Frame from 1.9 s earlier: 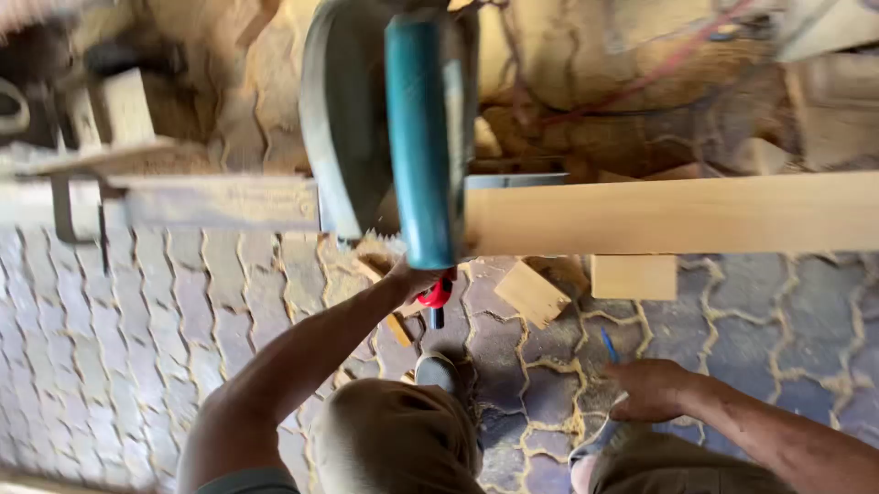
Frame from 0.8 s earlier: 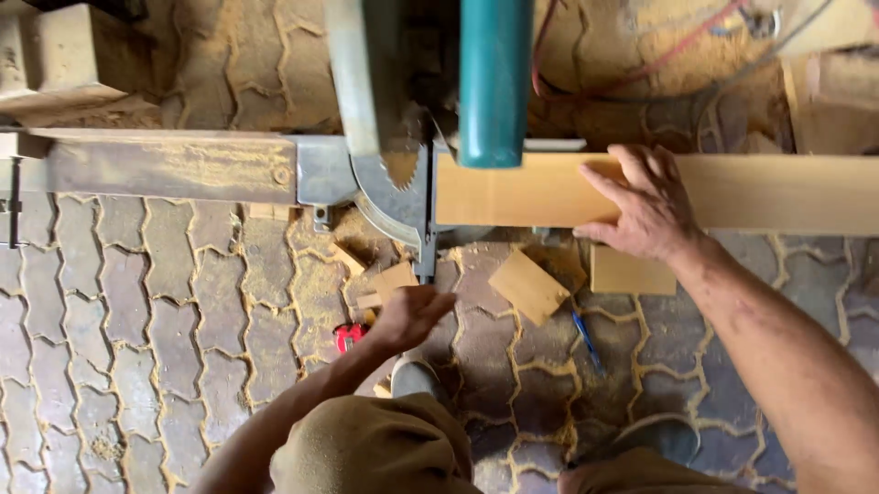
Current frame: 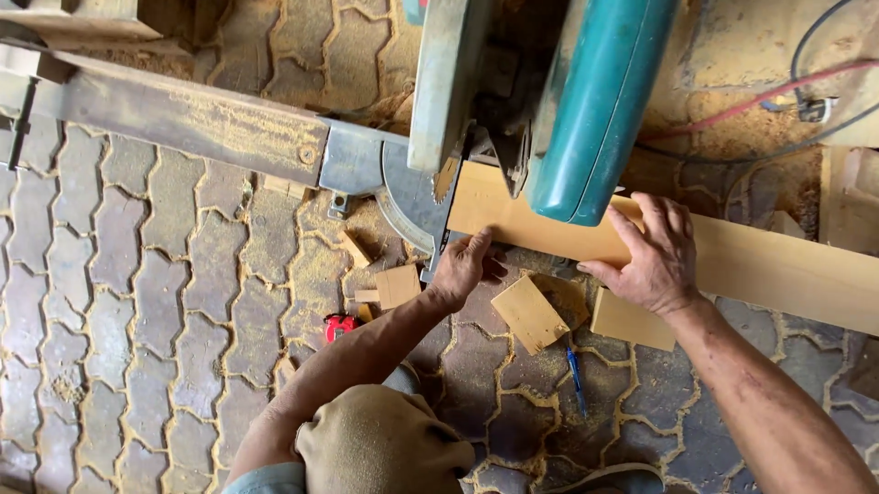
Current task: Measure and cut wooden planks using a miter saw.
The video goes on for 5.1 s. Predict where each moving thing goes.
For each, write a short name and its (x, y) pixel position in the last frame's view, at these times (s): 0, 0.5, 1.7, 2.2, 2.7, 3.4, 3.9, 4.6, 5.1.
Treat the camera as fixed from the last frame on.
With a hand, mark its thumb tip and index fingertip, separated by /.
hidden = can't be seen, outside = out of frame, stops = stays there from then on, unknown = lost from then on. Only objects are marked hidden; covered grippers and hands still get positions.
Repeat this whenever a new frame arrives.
long light wooden plank: (666, 247) (661, 242) (670, 237) (669, 232) (667, 226) (689, 220) (708, 207) (701, 213) (710, 219)
miter saw head with teal handle: (522, 89) (522, 89) (522, 89) (522, 89) (519, 39) (546, 117) (532, 117) (525, 125) (516, 128)
left hand: (484, 229)/(500, 250) (485, 224)/(502, 245) (491, 222)/(502, 233) (514, 253)/(508, 268) outside (647, 67)/(606, 43) (652, 40)/(652, 38) (644, 61)/(618, 31) (635, 54)/(625, 61)
right hand: (582, 270)/(610, 210) (592, 276)/(607, 195) (585, 275)/(598, 185) (533, 252)/(532, 186) (537, 245)/(540, 181) (532, 237)/(590, 149) (552, 231)/(593, 167) (570, 196)/(585, 157) (573, 205)/(594, 167)

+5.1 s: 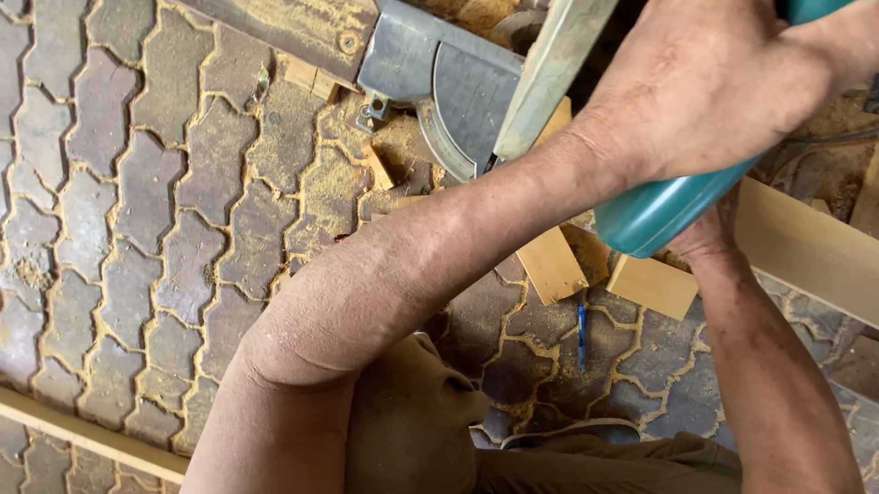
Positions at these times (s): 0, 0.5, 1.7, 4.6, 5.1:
long light wooden plank: (755, 226) (761, 212) (773, 206) (837, 261) (852, 227)
miter saw head with teal handle: (632, 89) (623, 101) (609, 108) hidden outside
left hand: (862, 30)/(820, 35) (858, 75)/(805, 58) (771, 142)/(721, 88) unknown
right hand: (633, 186)/(668, 150) (623, 200)/(679, 131) (615, 192)/(663, 127) (609, 219)/(699, 126) (594, 280)/(651, 222)

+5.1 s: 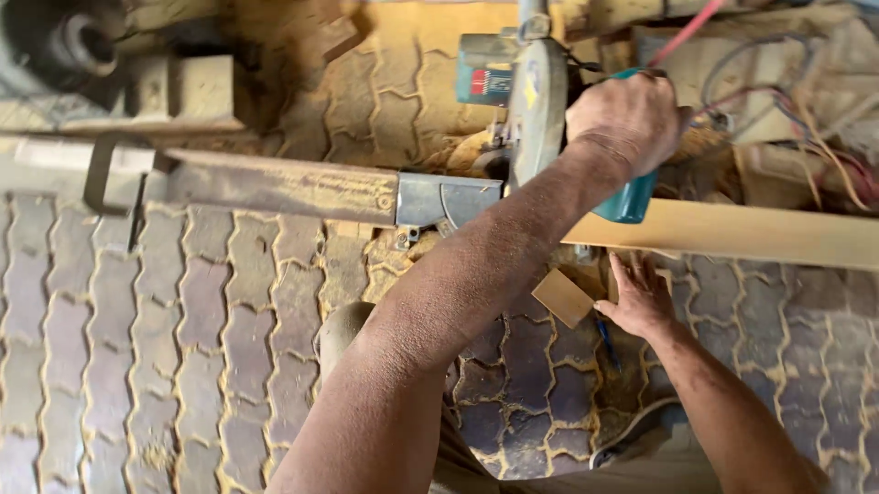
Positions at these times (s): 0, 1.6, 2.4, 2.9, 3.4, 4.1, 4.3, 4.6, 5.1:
red tape measure: hidden (419, 342) (419, 342) (419, 342) (419, 342) (419, 328) (451, 307) (479, 304) (347, 308)
blue pen: (606, 338) (606, 338) (662, 378) (710, 363) (708, 347) (617, 350) (545, 347) (503, 312) (535, 303)
long light wooden plank: (714, 229) (714, 229) (713, 238) (715, 263) (607, 239) (530, 239) stops
miter saw head with teal handle: (570, 123) (569, 182) (583, 141) stops
left hand: (691, 108)/(652, 104) (504, 222)/(462, 196) (516, 253)/(512, 262) (527, 256)/(541, 263) (426, 257)/(430, 266) (435, 347)/(436, 343) (460, 327)/(462, 327) (477, 334)/(470, 320) (368, 311)/(360, 308)
right hand: (597, 308)/(619, 252) (625, 332)/(640, 325) (648, 370)/(645, 369) (695, 349)/(693, 351) (689, 335)/(686, 333) (596, 359)/(592, 358) (522, 352)/(524, 356) (478, 312)/(475, 314) (514, 307)/(517, 311)

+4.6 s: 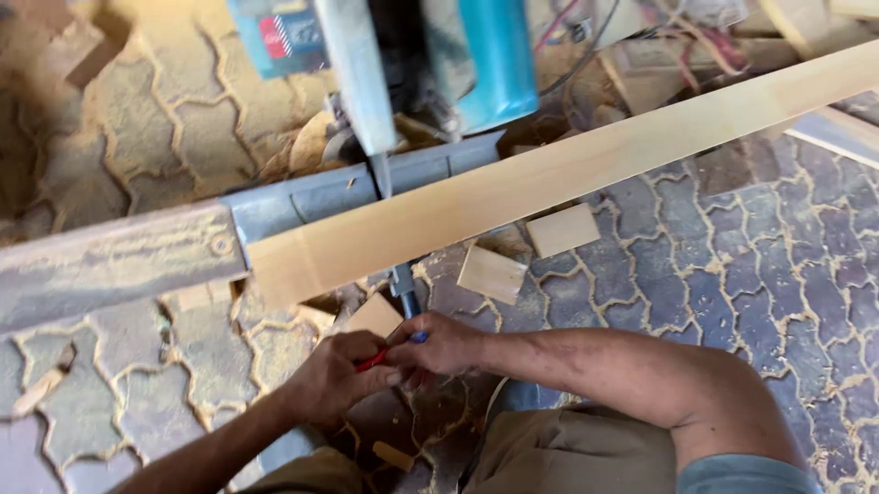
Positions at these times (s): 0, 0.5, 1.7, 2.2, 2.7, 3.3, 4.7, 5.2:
red tape measure: (368, 361) (209, 439) (190, 349) (155, 344) (167, 343) stops
blue pen: (418, 338) (447, 311) (444, 209) (436, 214) (444, 210) (449, 210) stops
left hand: (398, 382)/(384, 367) (258, 414)/(247, 416) (252, 299)/(242, 314) (219, 302)/(213, 316) (230, 297)/(223, 312) stops
right hand: (389, 353)/(389, 355) (428, 325)/(433, 328) (420, 224)/(426, 219) (414, 233)/(424, 233) (424, 228)/(428, 227) (425, 225)/(429, 225) stops

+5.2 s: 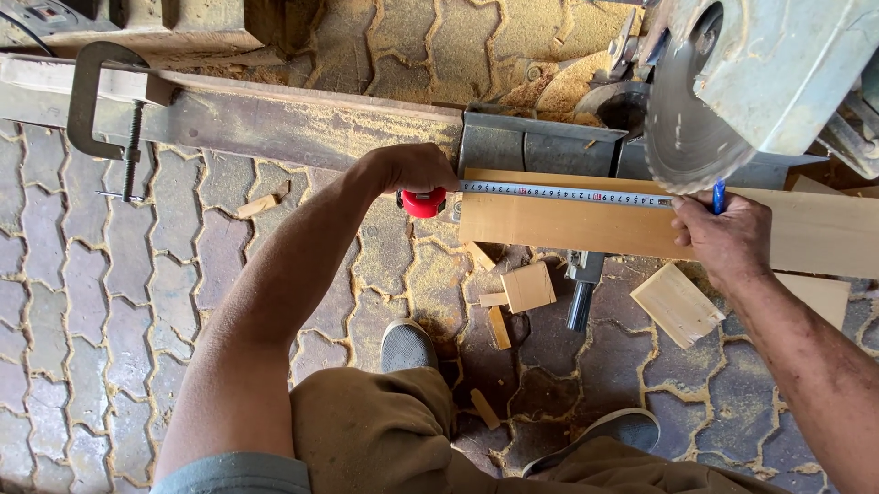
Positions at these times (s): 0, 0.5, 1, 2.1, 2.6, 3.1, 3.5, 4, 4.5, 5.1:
red tape measure: (423, 200) (423, 202) (422, 202) (427, 205) (426, 202) (426, 203) (399, 238) (356, 282) (347, 269) (347, 269)
blue pen: (718, 198) (717, 200) (717, 198) (750, 224) (714, 226) (707, 230) (814, 240) outside outside outside
long light wooden plank: (669, 221) (669, 221) (669, 221) (669, 221) (669, 221) (669, 221) (669, 221) (669, 221) (708, 220) (725, 249)
left hand: (455, 188)/(441, 198) (455, 191)/(443, 198) (457, 189)/(449, 196) (455, 190)/(440, 203) (456, 192)/(440, 203) (456, 192)/(437, 203) (414, 236)/(429, 240) (370, 276)/(354, 273) (471, 228)/(484, 232) (591, 213)/(577, 184)
right hand: (679, 201)/(681, 205) (677, 204)/(679, 207) (677, 203)/(680, 208) (718, 211)/(720, 215) (692, 215)/(696, 212) (686, 216)/(693, 218) (790, 219)/(788, 215) outside outside/(858, 261) outside/(878, 283)

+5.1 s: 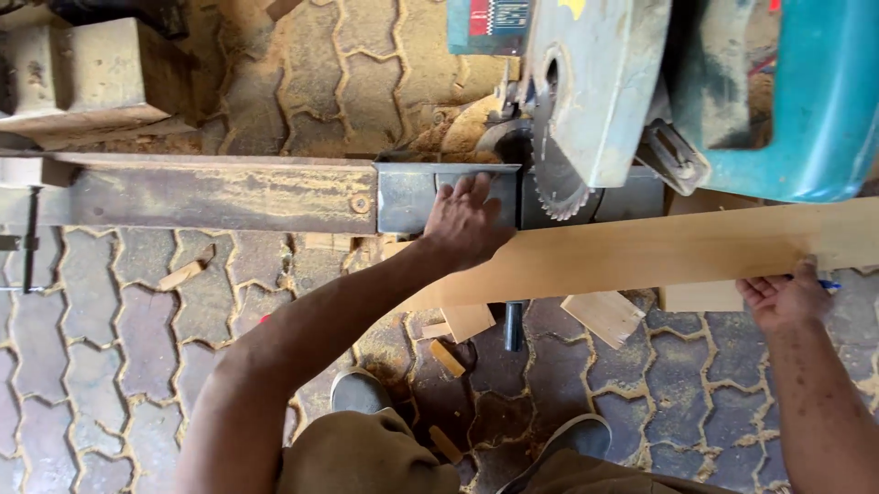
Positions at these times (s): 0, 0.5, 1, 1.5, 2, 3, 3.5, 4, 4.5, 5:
blue pen: (828, 285) (803, 278) (786, 252) (785, 254) (775, 245) (744, 218) (719, 280) (675, 387) (429, 191) (405, 208)
long light wooden plank: (646, 252) (680, 241) (675, 215) (657, 214) (618, 227) (505, 236) (535, 234) (434, 264) (236, 315) (145, 299)
miter saw head with teal handle: (687, 93) (687, 93) (687, 93) (687, 93) (676, 133) (652, 226) (675, 156) (583, 180) stops
left hand: (515, 245)/(498, 216) (452, 305)/(442, 271) (427, 259)/(419, 208) (425, 260)/(411, 215) (432, 255)/(386, 217) (433, 264)/(388, 237) (428, 261)/(388, 229) (415, 266)/(385, 229) (415, 283)/(395, 248) (82, 316)/(9, 327)
right hand: (816, 258)/(777, 262) (790, 254)/(748, 249) (766, 231)/(736, 231) (769, 229)/(732, 226) unknown

